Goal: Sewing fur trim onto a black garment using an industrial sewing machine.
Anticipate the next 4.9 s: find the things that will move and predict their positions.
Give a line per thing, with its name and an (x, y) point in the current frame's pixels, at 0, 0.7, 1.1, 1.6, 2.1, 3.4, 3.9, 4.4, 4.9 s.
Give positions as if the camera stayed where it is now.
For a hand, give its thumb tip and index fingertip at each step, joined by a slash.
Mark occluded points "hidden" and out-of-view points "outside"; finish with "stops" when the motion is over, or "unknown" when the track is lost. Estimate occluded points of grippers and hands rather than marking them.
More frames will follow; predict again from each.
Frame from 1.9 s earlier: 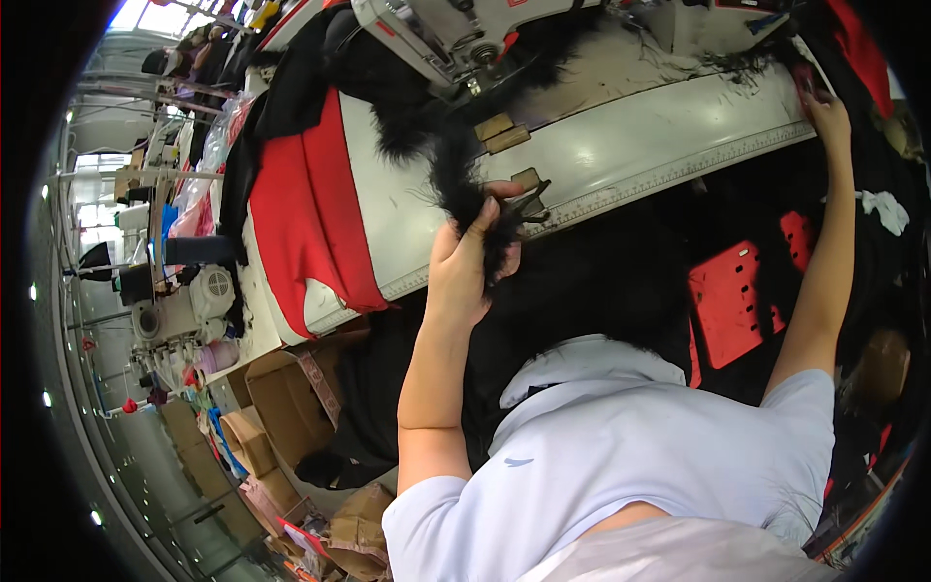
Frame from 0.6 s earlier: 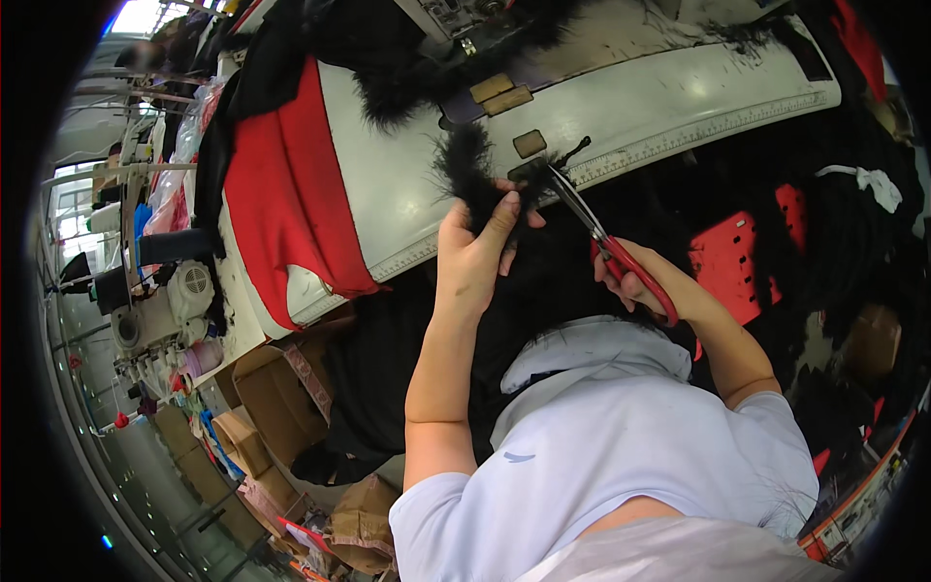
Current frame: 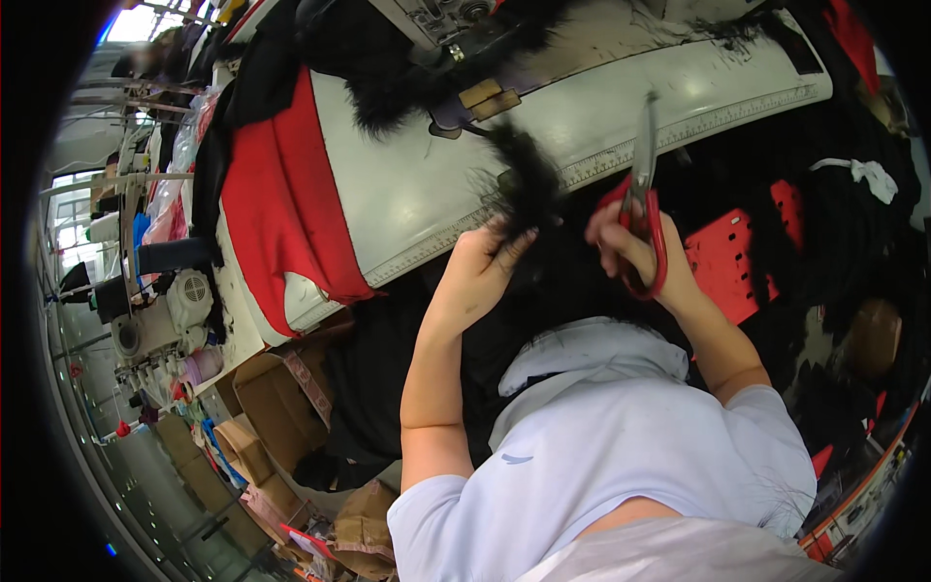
red-handled scissors: (642, 204) (647, 208) (617, 237) (775, 142) (800, 51) (758, 30) stops
black fur trim strip: (527, 186) (540, 209) (557, 221) (430, 246) (243, 286) (367, 182) stops
left hand: (528, 226)/(537, 216) (541, 209)/(542, 207) (554, 212)/(555, 209) (378, 230)/(372, 214) (278, 189)/(274, 163) (461, 103)/(464, 81) (455, 93)/(453, 79) (458, 105)/(465, 87) (460, 102)/(463, 84)
right hand: (603, 228)/(607, 231) (624, 245)/(624, 216) (610, 284)/(633, 254) (758, 149)/(745, 147) (797, 54)/(818, 62) (494, 77)/(494, 70) (506, 75)/(509, 70) (518, 85)/(495, 76) (507, 71)/(484, 67)

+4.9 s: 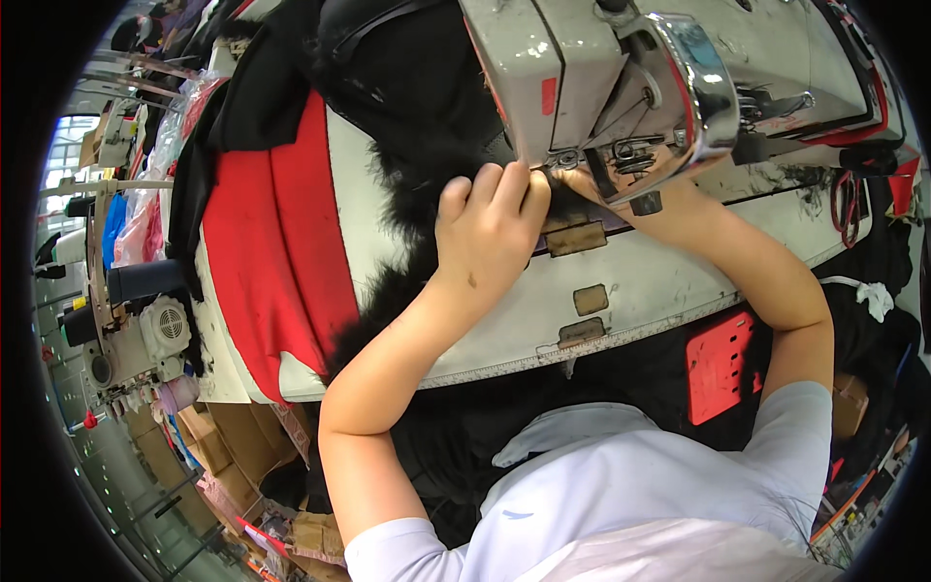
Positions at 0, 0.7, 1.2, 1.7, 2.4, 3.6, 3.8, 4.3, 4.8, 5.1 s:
black fur trim strip: (387, 291) (390, 289) (384, 290) (388, 279) (390, 279) (392, 305) (389, 309) (386, 318) (396, 293) (403, 290)
left hand: (522, 203)/(533, 185) (518, 199)/(531, 181) (511, 229)/(533, 191) (511, 208)/(532, 177) (509, 211)/(527, 173) (487, 220)/(503, 181) (484, 223)/(500, 184) (506, 225)/(511, 211) (513, 205)/(527, 171) (520, 210)/(530, 175)
right hand: (591, 184)/(566, 172) (583, 181)/(562, 170) (619, 201)/(578, 187) (616, 193)/(610, 182) (620, 189)/(617, 182) (619, 178)/(618, 176) (618, 175)/(617, 173) (614, 173)/(614, 171) (621, 178)/(621, 176) (630, 177)/(631, 177)

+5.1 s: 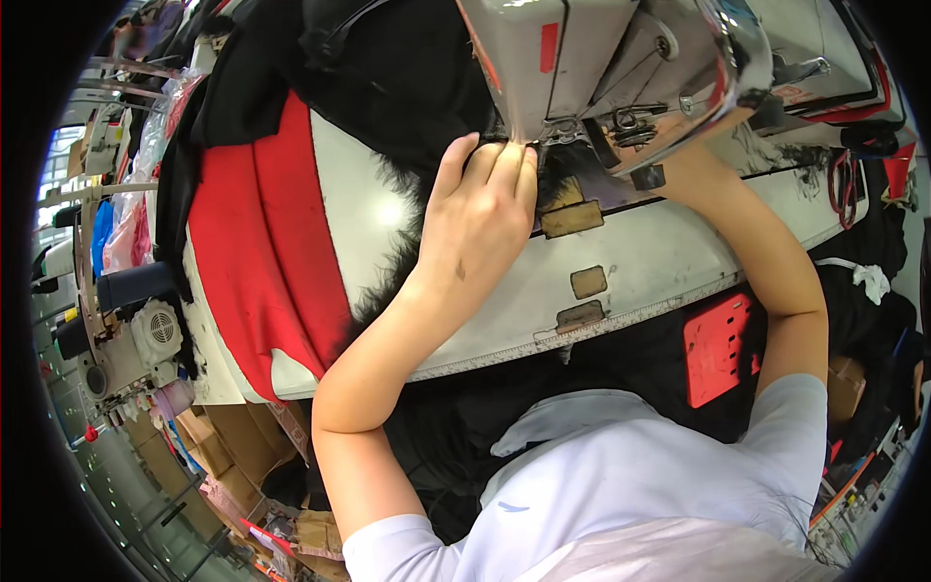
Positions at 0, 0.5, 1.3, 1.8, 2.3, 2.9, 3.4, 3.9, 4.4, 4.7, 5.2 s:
black fur trim strip: (393, 279) (389, 286) (479, 278) (517, 308) (536, 313) (543, 324) (538, 317) (529, 304) (513, 290) (513, 302) (504, 282)
left hand: (511, 192)/(521, 156) (502, 209)/(517, 177) (494, 194)/(512, 172) (501, 215)/(528, 172) (529, 232)/(534, 196) (531, 215)/(537, 191) (524, 207)/(531, 171) (510, 191)/(517, 183) (462, 170)/(485, 142) (443, 173)/(470, 140) (488, 232)/(506, 200)
right hand: (624, 156)/(626, 156) (611, 155)/(615, 156) (609, 146)/(612, 149) (586, 146)/(606, 149) (592, 148)/(608, 148) (589, 137)/(598, 137) (590, 137)/(587, 131) (592, 137)/(599, 136) (593, 169)/(578, 153) (544, 286)/(506, 267) (525, 317)/(503, 303)

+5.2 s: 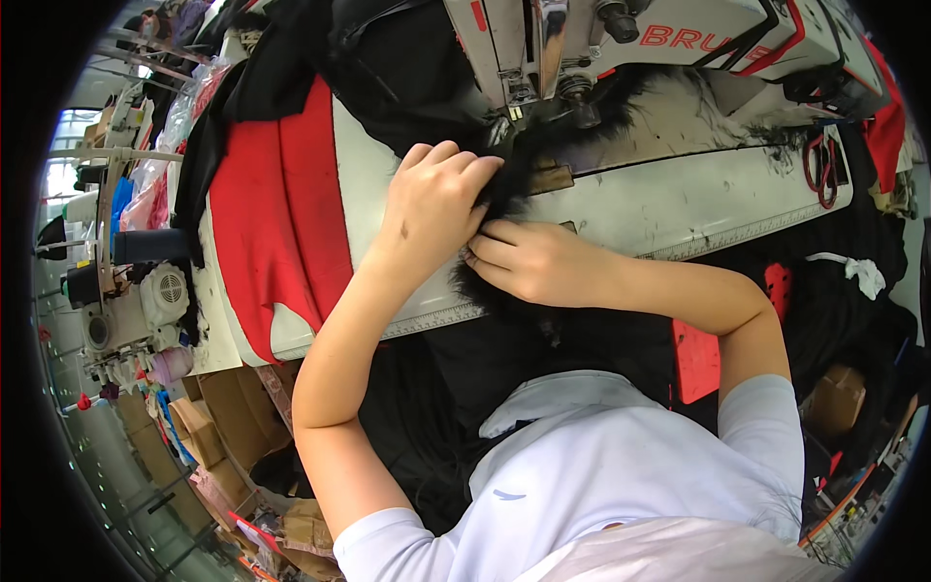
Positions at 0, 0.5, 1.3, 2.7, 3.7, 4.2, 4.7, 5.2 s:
black fur trim strip: (487, 240) (504, 265) (502, 256) (495, 255) (501, 254) (500, 254) (499, 251) (467, 213)
black fur-edged garment: (404, 76) (402, 82) (406, 78) (403, 73) (415, 80) (414, 83) (415, 80) (409, 46)
left hand: (475, 196)/(490, 168) (492, 176)/(499, 155) (498, 176)/(515, 151) (487, 155)/(494, 131) (492, 162)/(500, 134) (495, 159)/(502, 137) (483, 169)/(493, 149) (420, 129)/(436, 109)
right hand: (507, 276)/(486, 260) (575, 137)/(541, 112) (581, 140)/(576, 133) (568, 137)/(582, 135) (587, 144)/(599, 143) (589, 138)/(598, 138) (588, 132)/(582, 125) (504, 274)/(478, 254)

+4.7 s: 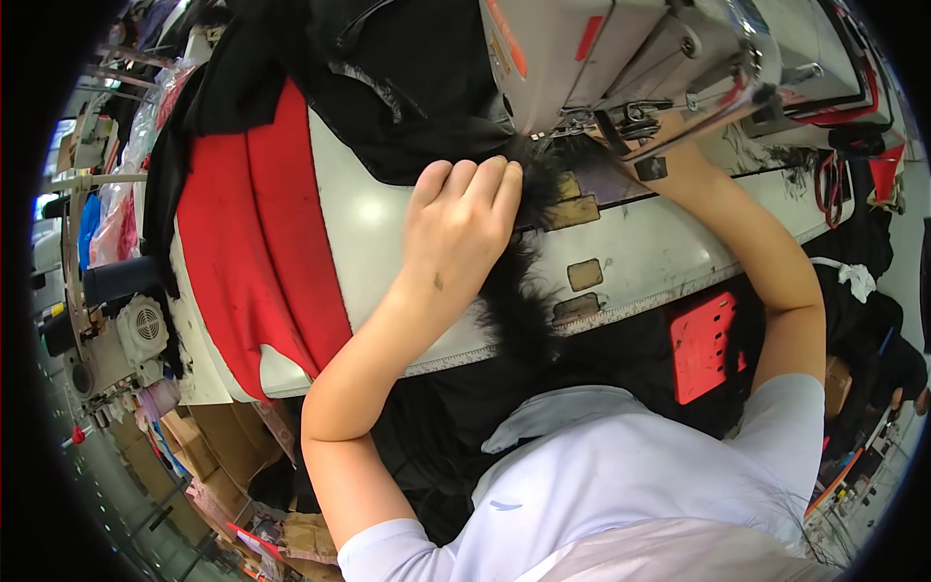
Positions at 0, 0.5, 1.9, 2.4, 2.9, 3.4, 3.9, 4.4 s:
black fur trim strip: (512, 288) (475, 247) (510, 269) (517, 269) (511, 260) (528, 298) (513, 289) (503, 268)
black fur-edged garment: (407, 84) (403, 44) (401, 76) (403, 84) (401, 82) (401, 90) (392, 87) (400, 59)
left hand: (491, 193)/(502, 170) (416, 147)/(437, 124) (481, 199)/(498, 189) (480, 219)/(509, 186) (474, 218)/(504, 185) (514, 237)/(517, 196) (497, 213)/(509, 176) (489, 176)/(511, 150)
right hand: (606, 148)/(599, 139) (515, 309)/(487, 290) (581, 161)/(581, 129) (604, 172)/(593, 156) (538, 316)/(514, 299) (584, 246)/(556, 229) (584, 153)/(573, 136) (616, 158)/(618, 154)

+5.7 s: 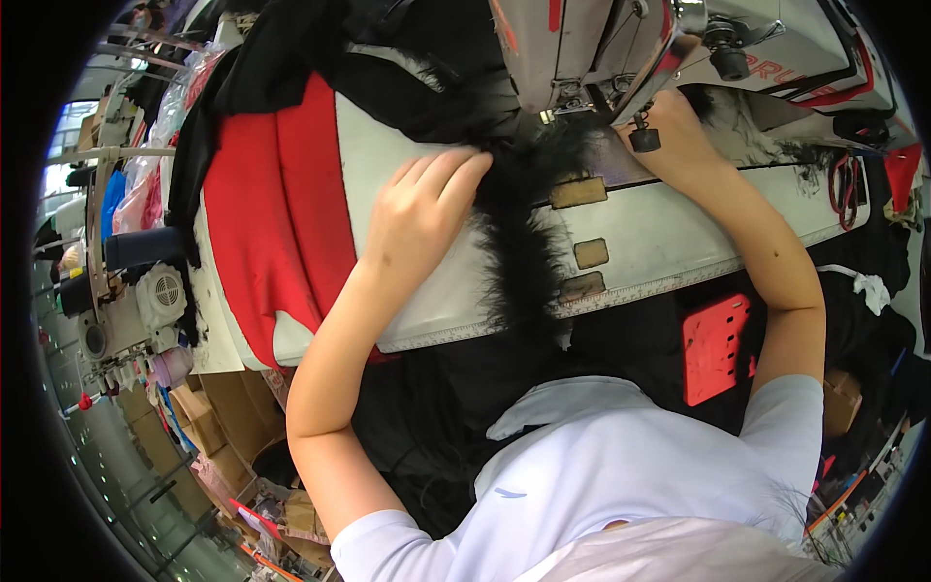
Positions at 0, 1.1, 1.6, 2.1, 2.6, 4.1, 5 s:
black fur-edged garment: (415, 65) (413, 66) (412, 65) (401, 35) (419, 52) (413, 52) (420, 22)
left hand: (466, 183)/(478, 159) (521, 189)/(519, 178) (505, 174)/(502, 176) (504, 147)/(515, 135) (507, 168)/(518, 149) (509, 156)/(521, 139) outside
right hand: (623, 125)/(624, 126) (612, 123)/(605, 112) (603, 115)/(591, 107) (642, 132)/(635, 124) (603, 152)/(596, 140) (627, 147)/(625, 143) (630, 136)/(616, 126)

